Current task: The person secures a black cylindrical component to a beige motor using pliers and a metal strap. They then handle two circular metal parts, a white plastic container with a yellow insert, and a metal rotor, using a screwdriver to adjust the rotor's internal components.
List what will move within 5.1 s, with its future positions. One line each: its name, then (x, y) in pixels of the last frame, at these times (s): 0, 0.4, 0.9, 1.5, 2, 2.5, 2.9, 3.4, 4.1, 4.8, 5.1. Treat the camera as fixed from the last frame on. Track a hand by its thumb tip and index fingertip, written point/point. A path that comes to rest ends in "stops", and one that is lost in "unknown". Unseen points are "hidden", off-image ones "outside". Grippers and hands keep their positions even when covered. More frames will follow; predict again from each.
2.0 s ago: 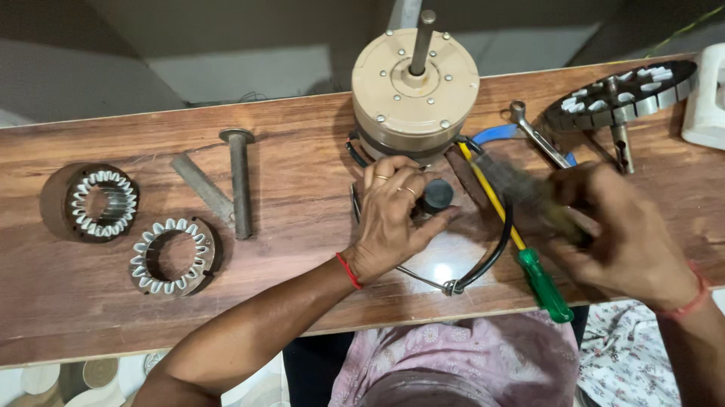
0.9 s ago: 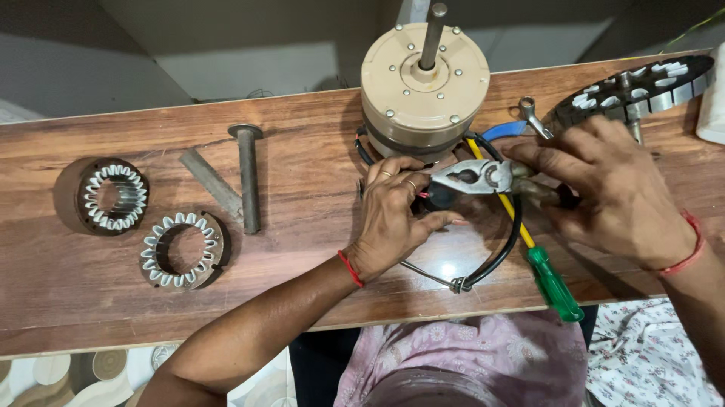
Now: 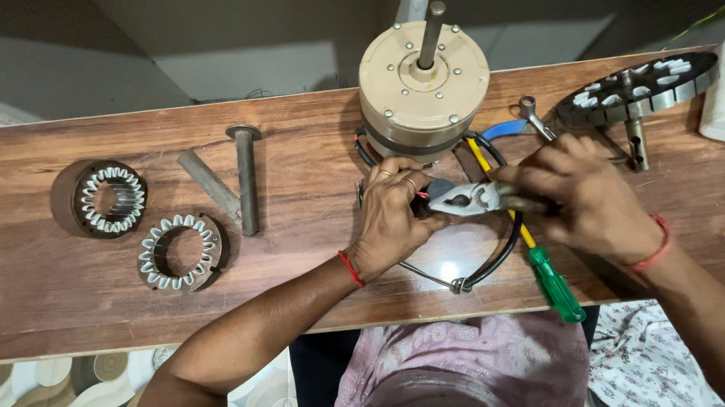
metal pliers with olive handles: (505, 198) (509, 192) (507, 174) (516, 191) (542, 145) (581, 175) stops
black and white cylindrical capacitor: (436, 193) (437, 194) (441, 198) (440, 196) (453, 188) (455, 175) (453, 158) (444, 169) (377, 107) (398, 31) (401, 43)
left hand: (447, 221)/(431, 184) (451, 220)/(433, 182) (455, 222)/(428, 190) (447, 222)/(435, 188) (471, 215)/(469, 156) (455, 204)/(445, 143) (437, 190)/(429, 132) (443, 191)/(435, 143) (362, 113)/(339, 75) (383, 20)/(370, 9) (394, 35)/(369, 51)
right hand: (527, 208)/(502, 176) (519, 199)/(506, 168) (520, 188)/(505, 149) (532, 197)/(505, 168) (546, 177)/(563, 150) (487, 217)/(511, 134) (461, 179)/(492, 137) (453, 186)/(471, 147) (458, 174)/(485, 121) (450, 174)/(469, 121) (448, 177)/(467, 122)

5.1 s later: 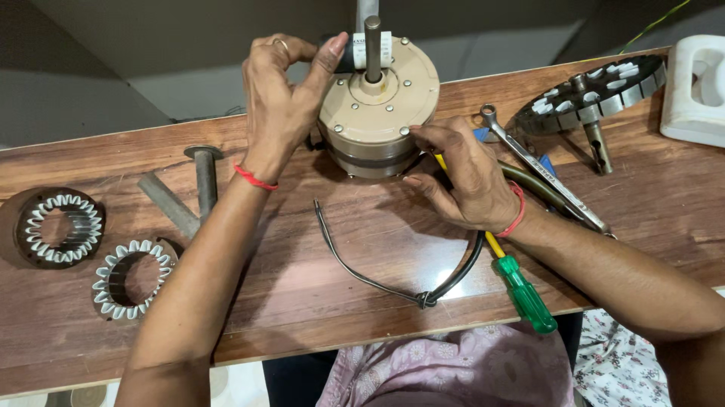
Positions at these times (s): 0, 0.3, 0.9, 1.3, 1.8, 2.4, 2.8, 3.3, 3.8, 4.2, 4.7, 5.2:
black and white cylindrical capacitor: (353, 52) (349, 48) (349, 52) (348, 54) (336, 52) stops
black cable with knotted grey wires: (426, 298) (426, 298) (426, 298) (421, 303) (401, 226) (410, 285) (393, 282) (394, 286) (391, 286) (337, 269) (356, 282) (356, 285)
left hand: (344, 45)/(323, 60) (343, 46)/(325, 62) (345, 55)/(329, 45) (305, 41)/(318, 42) (393, 114)/(376, 74) (409, 180)/(421, 169) (403, 172)/(413, 168) (400, 167)/(409, 157) (396, 166)/(407, 185) (365, 148)/(370, 165) (394, 167)/(380, 172) (394, 168)/(376, 177)
right hand: (405, 182)/(419, 128) (434, 140)/(436, 108) (469, 119)/(456, 121) (404, 334)/(405, 288) (403, 231)/(421, 228) (441, 168)/(447, 169) (431, 173)/(427, 151) (432, 154)/(438, 154) (468, 111)/(451, 130) (460, 136)/(443, 129) (434, 168)/(430, 136) (438, 172)/(437, 153)

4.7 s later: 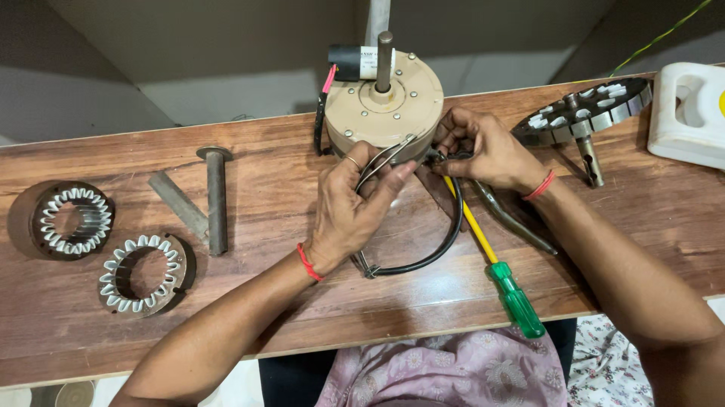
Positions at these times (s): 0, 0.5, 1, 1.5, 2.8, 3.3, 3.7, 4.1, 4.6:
black cable with knotted grey wires: (372, 271) (371, 275) (399, 286) (410, 295) (333, 244) (344, 237) (378, 109) (402, 64) (364, 22)
left hand: (403, 169)/(389, 174) (403, 170)/(386, 178) (402, 172)/(381, 181) (396, 193)/(403, 228) (363, 114)/(341, 139) (389, 130)/(386, 116) (398, 99)/(385, 72) (467, 140)/(424, 138) (396, 83)/(366, 27)
right hand: (439, 172)/(436, 142) (443, 176)/(442, 158) (451, 173)/(447, 157) (442, 164)/(447, 154) (436, 163)/(445, 159) (430, 133)/(437, 112) (515, 14)/(524, 41) (539, 11)/(535, 36) (530, 19)/(537, 44)

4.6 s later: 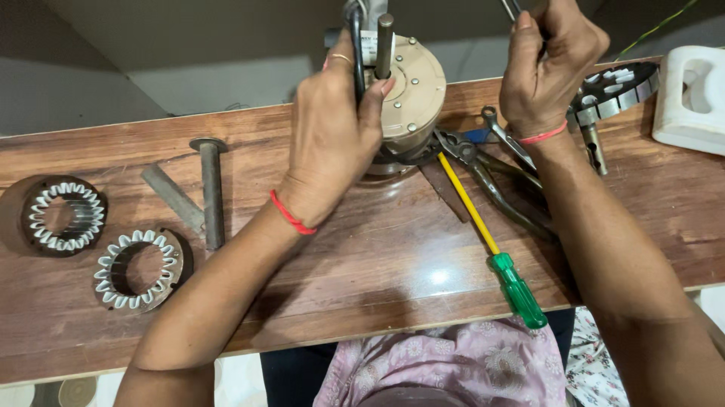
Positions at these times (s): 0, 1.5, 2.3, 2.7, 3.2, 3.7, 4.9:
black cable with knotted grey wires: (355, 14) (388, 23) (392, 36) (388, 31) (392, 38) (386, 39) (401, 50)
left hand: (387, 76)/(355, 19) (390, 46)/(391, 10) (402, 46)/(396, 18) (395, 44)/(384, 21) (403, 51)/(390, 17) (393, 59)/(396, 13) (395, 73)/(398, 15)
right hand: (524, 8)/(531, 34) (401, 6)/(405, 11) (410, 31)/(409, 23) (426, 22)/(427, 8) (407, 37)/(408, 23) (412, 38)/(405, 25) (416, 42)/(414, 36)

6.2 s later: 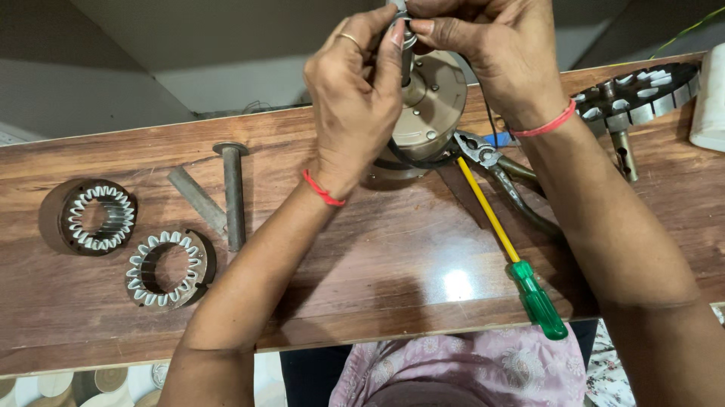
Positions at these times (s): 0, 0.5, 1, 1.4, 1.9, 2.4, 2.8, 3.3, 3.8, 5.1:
black cable with knotted grey wires: (407, 34) (405, 32) (402, 32) (405, 23) (407, 25) (409, 29) (401, 38) (401, 37) (395, 47) (396, 75)
left hand: (398, 23)/(393, 2) (394, 25)/(392, 8) (394, 21)/(394, 11) (403, 25)/(404, 4) (397, 23)/(403, 9) (400, 24)/(399, 10) (397, 9)/(402, 6) (394, 9)/(399, 8) (389, 15)/(393, 26) (396, 110)/(383, 111)
right hand: (420, 24)/(420, 2) (424, 24)/(418, 8) (415, 20)/(412, 7) (442, 15)/(450, 16) (409, 44)/(422, 17) (428, 31)/(438, 19) (428, 30)/(428, 8) (424, 27)/(424, 13) (426, 21)/(425, 18) (447, 70)/(441, 64)

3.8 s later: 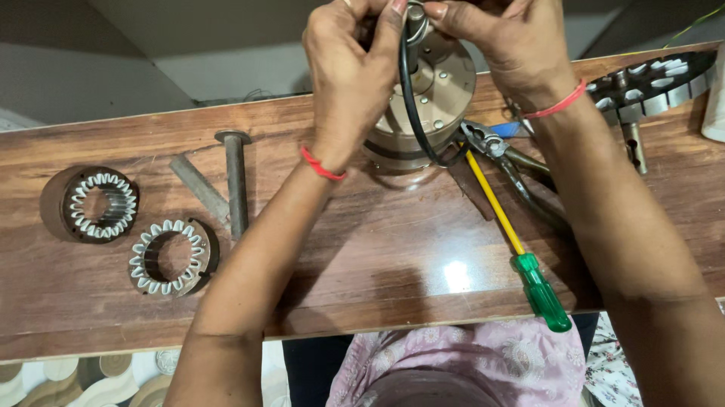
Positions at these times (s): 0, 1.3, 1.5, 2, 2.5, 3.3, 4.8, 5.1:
black cable with knotted grey wires: (409, 32) (408, 63) (406, 62) (403, 66) (417, 58) (394, 61) stops
beige electric motor: (420, 98) (420, 98) (420, 98) (420, 98) (420, 98) (420, 98) (394, 109) (379, 112)
left hand: (399, 2)/(403, 13) (405, 101)/(391, 101) (374, 75)/(355, 67) (387, 66)/(366, 24) (397, 71)/(367, 20) (326, 52)/(332, 14) (382, 108)/(303, 40) (358, 89)/(307, 40)
right hand: (437, 7)/(436, 4) (457, 59)/(450, 53) (463, 55)/(465, 48) (485, 50)/(487, 62) (481, 54)/(490, 58) (513, 20)/(472, 39) (455, 72)/(435, 62) (447, 80)/(425, 70)

